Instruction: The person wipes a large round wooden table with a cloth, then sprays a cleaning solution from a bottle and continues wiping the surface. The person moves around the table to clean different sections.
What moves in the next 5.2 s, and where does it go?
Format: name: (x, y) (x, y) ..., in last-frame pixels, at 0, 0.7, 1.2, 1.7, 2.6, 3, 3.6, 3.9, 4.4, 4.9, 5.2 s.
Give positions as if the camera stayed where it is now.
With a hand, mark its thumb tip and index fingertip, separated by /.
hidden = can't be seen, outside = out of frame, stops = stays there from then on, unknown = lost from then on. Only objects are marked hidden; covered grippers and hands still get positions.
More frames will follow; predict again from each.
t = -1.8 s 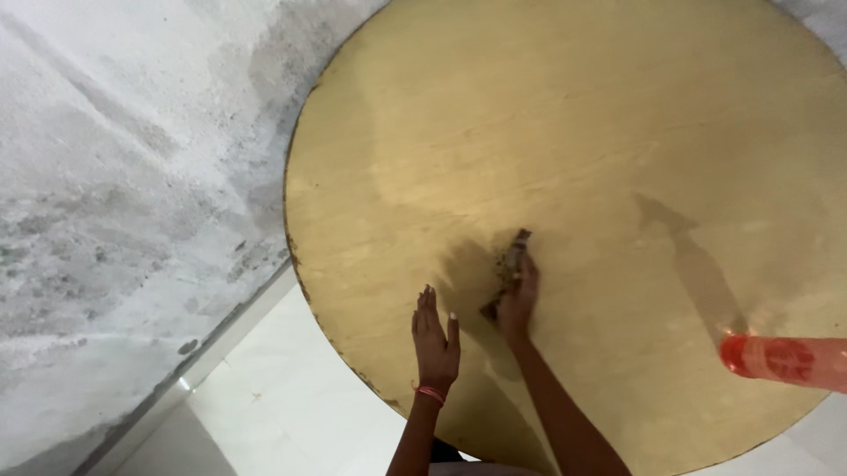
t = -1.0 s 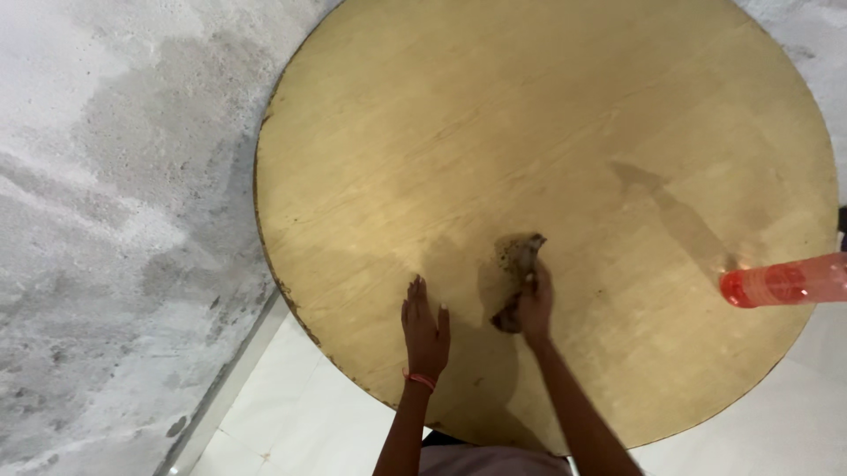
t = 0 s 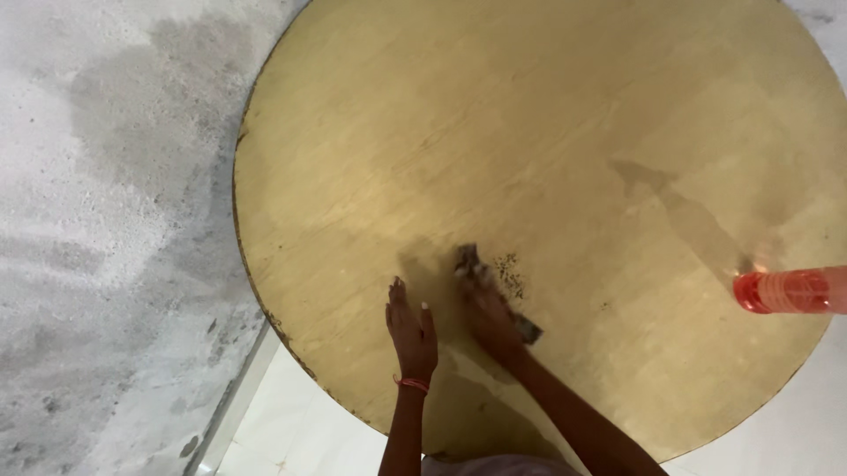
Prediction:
dark striped cleaning cloth: (492, 291) (491, 259) (493, 414) (496, 293) (475, 251) (637, 294) (492, 281) (571, 251) (473, 244) (495, 300) (470, 243)
left hand: (424, 306)/(401, 282) (416, 314)/(397, 289) (419, 356)/(399, 330) (421, 391)/(395, 368) (415, 386)/(391, 363) (445, 353)/(422, 328) (468, 369)/(443, 346) (472, 371)/(445, 349) (472, 388)/(444, 371) (462, 385)/(434, 369) (452, 391)/(424, 376)
right hand: (473, 308)/(454, 284) (505, 267)/(489, 245) (477, 429)/(468, 412) (479, 306)/(474, 301) (471, 237)/(469, 229) (650, 272)/(644, 266) (508, 297)/(512, 268) (573, 242)/(586, 215) (474, 256)/(455, 244) (505, 270)/(485, 267) (468, 244)/(450, 226)

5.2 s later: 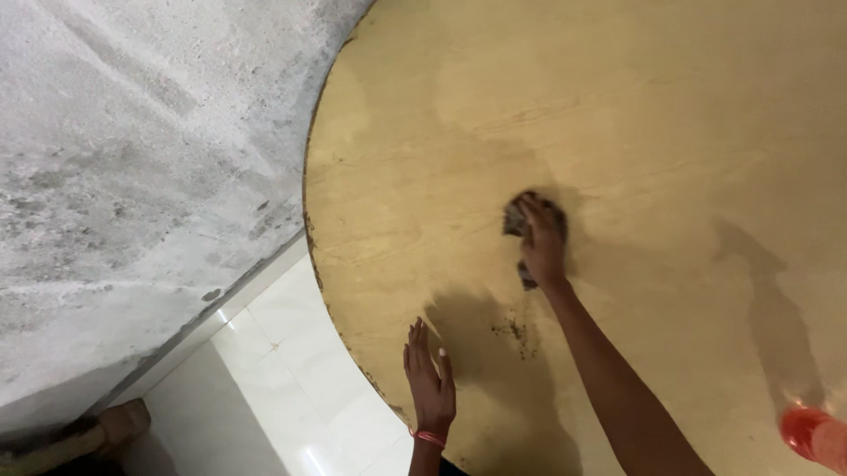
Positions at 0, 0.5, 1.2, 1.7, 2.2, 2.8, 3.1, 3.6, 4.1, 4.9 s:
dark striped cleaning cloth: (529, 227) (463, 325) (670, 313) (542, 314) (681, 262) (547, 301) (565, 233) (498, 347) (583, 284) (655, 358)
left hand: (442, 350)/(425, 324) (433, 356)/(412, 331) (475, 359)/(454, 329) (489, 363)/(468, 333) (486, 358)/(464, 329) (475, 349)/(456, 321) (467, 353)/(447, 324) (455, 355)/(433, 327) (458, 362)/(436, 333) (441, 356)/(429, 324)
right hand: (527, 227)/(519, 201) (463, 343)/(439, 330) (679, 290)/(674, 274) (552, 320)/(550, 300) (660, 260)/(679, 247) (566, 299)/(561, 278) (562, 248)/(566, 220) (516, 348)/(488, 335) (584, 302)/(583, 277) (650, 368)/(658, 342)

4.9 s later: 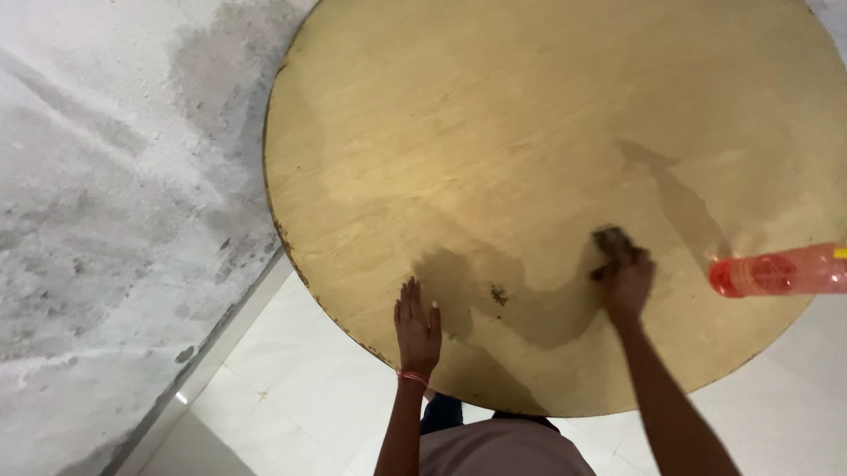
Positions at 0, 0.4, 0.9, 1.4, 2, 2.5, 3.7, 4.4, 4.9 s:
dark striped cleaning cloth: (611, 251) (481, 295) (505, 347) (507, 380) (451, 354) (495, 308) (515, 268) (676, 308) (497, 300)
left hand: (435, 305)/(417, 282) (427, 307)/(414, 280) (433, 319)/(422, 291) (442, 366)/(427, 338) (403, 319)/(390, 292) (405, 299)/(398, 271) (413, 283)/(406, 256) (457, 292)/(443, 268) (487, 315)/(475, 288)
right hand: (610, 261)/(609, 237) (499, 302)/(496, 276) (520, 353)/(509, 327) (502, 402)/(482, 389) (442, 372)/(435, 357) (507, 308)/(505, 290) (516, 264)/(515, 254) (688, 289)/(689, 293) (506, 303)/(513, 280)

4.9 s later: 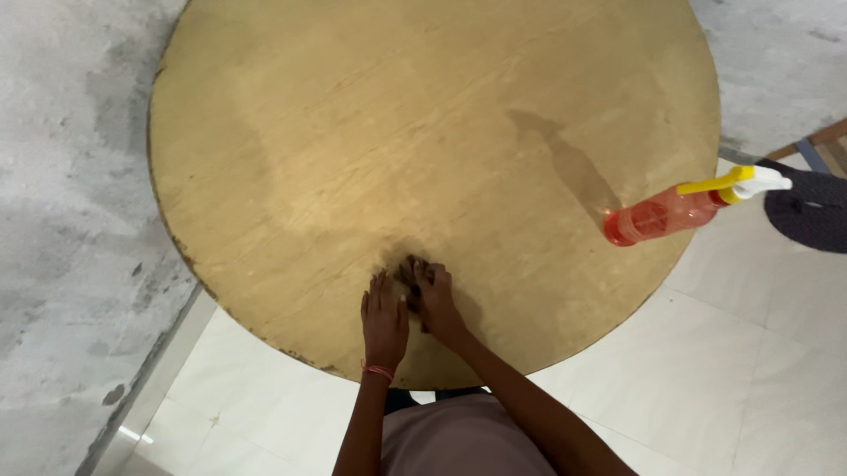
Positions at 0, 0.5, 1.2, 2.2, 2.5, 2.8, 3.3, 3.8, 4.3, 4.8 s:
dark striped cleaning cloth: (414, 283) (468, 293) (443, 233) (271, 336) (248, 334) (388, 277) (275, 343) (320, 272) (305, 343) (420, 250)
left hand: (402, 298)/(388, 274) (372, 302)/(353, 283) (341, 314)/(321, 296) (247, 396)/(223, 372) (200, 415)/(170, 399) (213, 399)/(188, 380) (227, 387)/(206, 368) (238, 375)/(215, 362) (258, 356)/(239, 340) (390, 279)/(377, 253)
right hand: (423, 284)/(428, 262) (467, 305)/(476, 280) (444, 257)/(431, 225) (257, 341)/(256, 328) (214, 333)/(202, 338) (368, 270)/(366, 271) (265, 333)/(255, 319) (310, 283)/(299, 278) (289, 340)/(279, 332) (420, 256)/(420, 237)

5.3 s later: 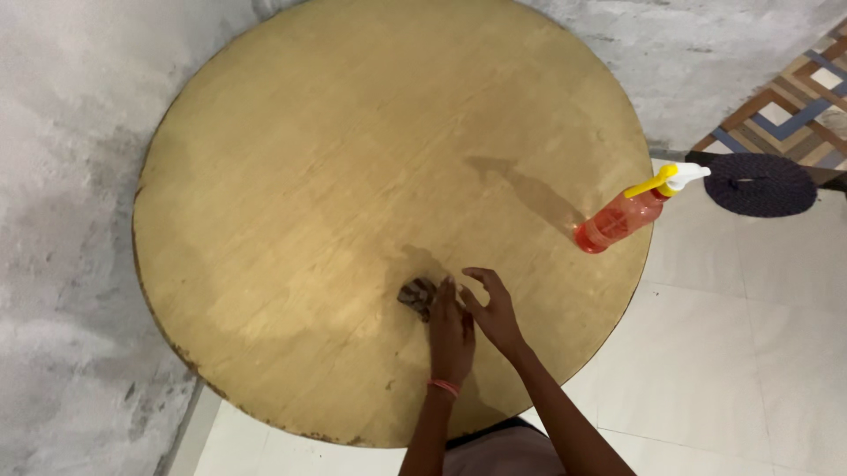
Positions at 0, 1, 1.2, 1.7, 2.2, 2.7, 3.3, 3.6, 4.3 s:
red spray bottle with white and yellow trigger: (630, 213) (579, 207) (560, 218) (525, 235) (444, 277) (400, 327) (394, 322) (388, 314) (430, 304)
left hand: (467, 310)/(449, 280) (616, 191)/(590, 167) (613, 192)/(586, 165) (607, 231)/(550, 205) (501, 272)/(455, 271) (378, 333)/(355, 342) (361, 334)/(338, 345) (361, 330)/(335, 338) (299, 292)/(310, 278)
right hand: (464, 288)/(467, 270) (641, 158)/(642, 135) (598, 175)/(591, 146) (562, 193)/(546, 174) (419, 260)/(410, 255) (300, 332)/(308, 327) (290, 320)/(301, 319) (278, 316)/(284, 315) (340, 295)/(341, 291)

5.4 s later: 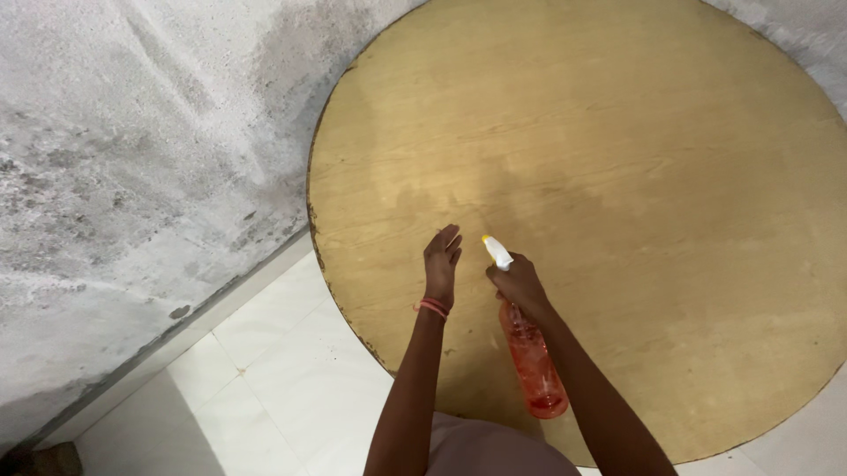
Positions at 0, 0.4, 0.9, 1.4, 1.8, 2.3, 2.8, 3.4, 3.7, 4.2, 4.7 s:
red spray bottle with white and yellow trigger: (527, 338) (507, 327) (449, 283) (419, 257) (411, 236) (433, 212) (465, 216) (468, 229) (469, 232) (444, 253) (431, 250)
left hand: (438, 232)/(452, 227) (422, 261)/(434, 254) (463, 275)/(450, 251) (436, 245)/(428, 243) (425, 226)/(418, 216) (451, 221)/(436, 199) (464, 146)/(476, 148) (474, 151)/(473, 160) (456, 154)/(466, 166) (432, 235)/(454, 248) (415, 226)/(441, 248)
right hand: (488, 269)/(491, 271) (479, 259)/(484, 259) (429, 219)/(433, 225) (402, 191)/(410, 193) (391, 168)/(407, 175) (430, 153)/(434, 158) (477, 195)/(475, 192) (478, 213)/(475, 213) (477, 209)/(476, 207) (423, 181)/(431, 187) (413, 174)/(417, 180)

